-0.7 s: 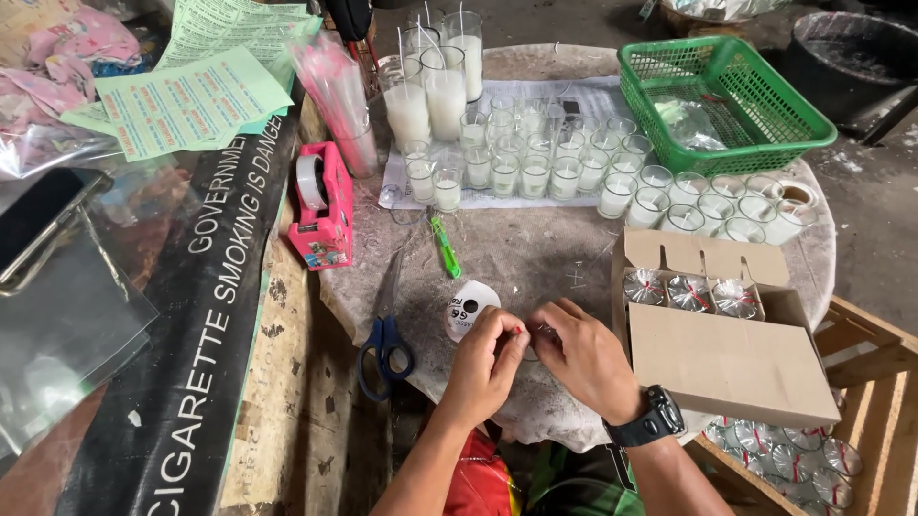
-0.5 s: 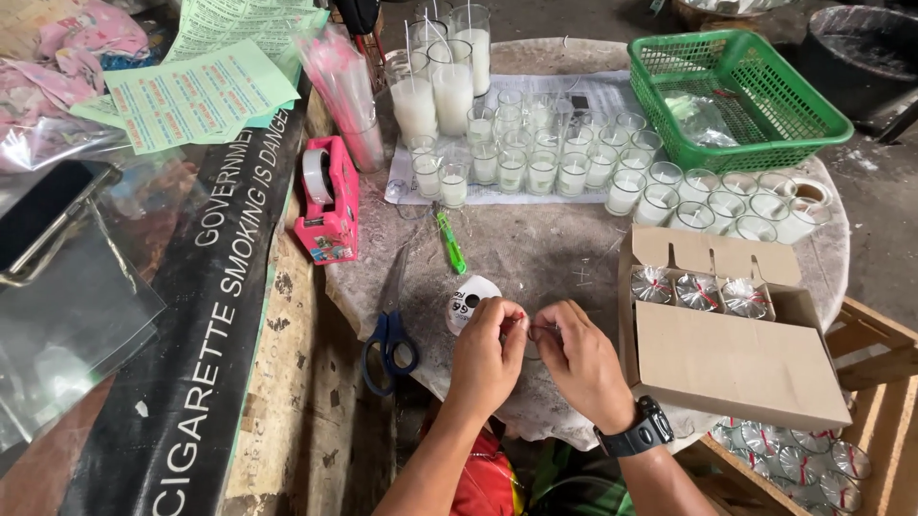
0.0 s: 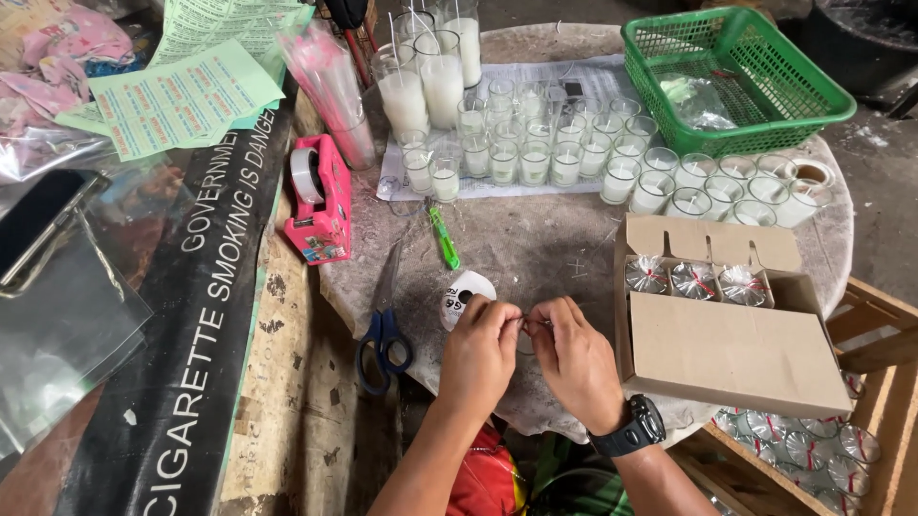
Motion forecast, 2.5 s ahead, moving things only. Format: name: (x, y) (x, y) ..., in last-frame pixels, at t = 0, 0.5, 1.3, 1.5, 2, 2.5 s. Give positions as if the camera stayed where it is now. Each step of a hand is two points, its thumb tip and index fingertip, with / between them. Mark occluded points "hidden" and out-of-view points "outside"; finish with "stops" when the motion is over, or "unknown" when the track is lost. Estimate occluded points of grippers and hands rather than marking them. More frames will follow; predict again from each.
thin red ribbon piece: (525, 320) (525, 327) (513, 337) (512, 340) (511, 350) (522, 336)
left hand: (518, 322)/(515, 318) (515, 320)/(519, 327) (506, 343)/(494, 352) (506, 360)/(496, 364) (503, 361)/(497, 362) (519, 358)/(499, 376)
right hand: (538, 329)/(540, 322) (544, 329)/(533, 326) (534, 323)/(532, 324) (530, 314)/(528, 311) (525, 328)/(518, 321) (529, 311)/(526, 321)

